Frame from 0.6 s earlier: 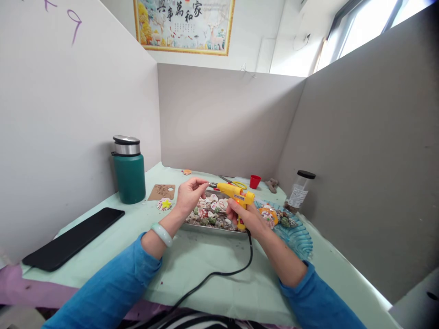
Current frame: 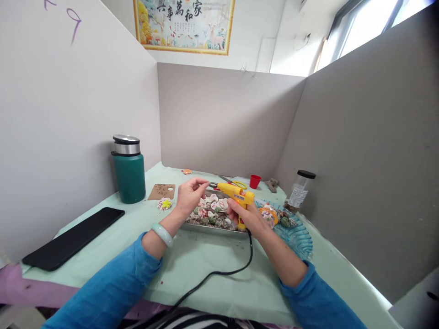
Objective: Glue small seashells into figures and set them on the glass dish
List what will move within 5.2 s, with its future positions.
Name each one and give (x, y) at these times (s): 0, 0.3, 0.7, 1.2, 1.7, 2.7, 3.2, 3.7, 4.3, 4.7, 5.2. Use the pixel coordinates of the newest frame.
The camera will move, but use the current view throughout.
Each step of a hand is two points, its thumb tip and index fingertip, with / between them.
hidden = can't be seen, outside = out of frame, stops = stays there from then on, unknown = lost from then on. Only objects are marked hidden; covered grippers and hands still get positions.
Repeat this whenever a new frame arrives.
yellow hot glue gun: (237, 194) (237, 194) (238, 194) (234, 197) (224, 203) (223, 205) (223, 206) (210, 218) stops
right hand: (228, 200)/(229, 213) (227, 200)/(229, 213) (229, 199)/(229, 210) (225, 204)/(228, 208) (222, 212)/(222, 206) (226, 213)/(224, 205) (219, 216)/(223, 206) (233, 198)/(230, 202) (238, 209)/(238, 210) (232, 196)/(233, 193) (234, 192)/(232, 187)

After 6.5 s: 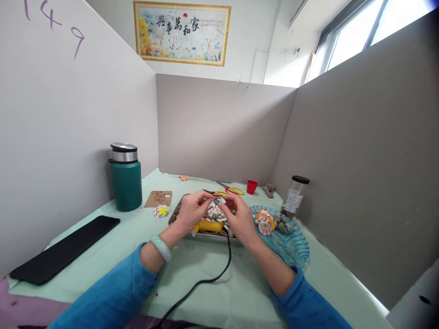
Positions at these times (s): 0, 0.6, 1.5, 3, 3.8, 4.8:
left hand: (214, 199)/(214, 201) (213, 200)/(214, 201) (212, 201)/(214, 202) (219, 207)/(216, 199) stops

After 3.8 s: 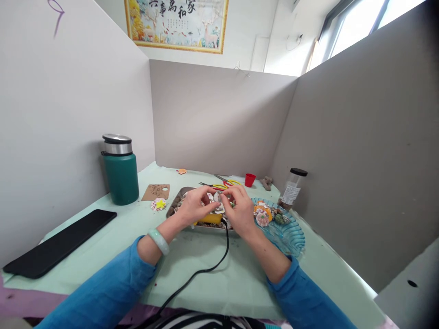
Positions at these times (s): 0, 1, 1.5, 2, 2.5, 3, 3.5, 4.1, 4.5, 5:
round white seashell piece: (217, 196) (217, 195) (211, 187) (216, 192) (217, 193) (214, 196) stops
left hand: (218, 203)/(216, 194) (218, 202)/(214, 196) (211, 190)/(209, 186) (217, 199)/(220, 190) (213, 193)/(214, 186) (211, 193)/(214, 192) (207, 190)/(208, 191) (208, 192)/(209, 194) stops
right hand: (225, 195)/(223, 197) (227, 193)/(221, 192) (226, 195)/(224, 201) (219, 201)/(220, 190) (220, 200)/(221, 191) (216, 203)/(214, 194) stops

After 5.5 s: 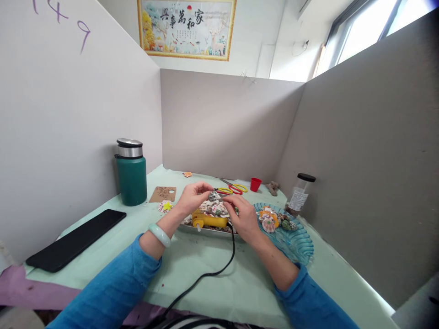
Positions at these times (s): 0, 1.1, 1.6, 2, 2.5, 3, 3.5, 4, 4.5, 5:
round white seashell piece: (215, 196) (220, 200) (220, 201) (224, 196) (220, 198) (222, 202) (223, 204) (221, 193) (225, 196) (225, 200)
left hand: (212, 193)/(212, 192) (215, 197)/(219, 199) (216, 198)/(222, 199) (220, 196)/(223, 189) (224, 204)/(223, 196) (223, 209)/(223, 199) (226, 210)/(225, 203) (222, 198)/(220, 190) (223, 200)/(226, 189) (224, 201)/(221, 200)

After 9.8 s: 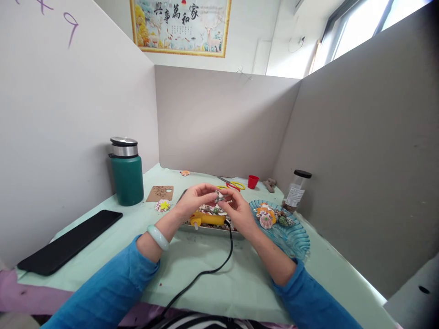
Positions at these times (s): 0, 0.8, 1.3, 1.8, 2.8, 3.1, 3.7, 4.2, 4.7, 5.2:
left hand: (218, 195)/(219, 192) (218, 193)/(218, 195) (221, 201)/(221, 193) (220, 202)/(222, 193) (222, 204)/(220, 197) (222, 207)/(220, 196) (220, 197)/(219, 194) (221, 204)/(220, 195) (225, 206)/(223, 198) (224, 208)/(222, 198)
right hand: (221, 201)/(220, 193) (228, 200)/(226, 202) (227, 198)/(225, 201) (225, 200)/(225, 205) (229, 201)/(227, 203) (229, 201)/(227, 203) (235, 200)/(233, 203) (232, 197)/(231, 201) (228, 199)/(226, 202) (228, 201)/(226, 202)

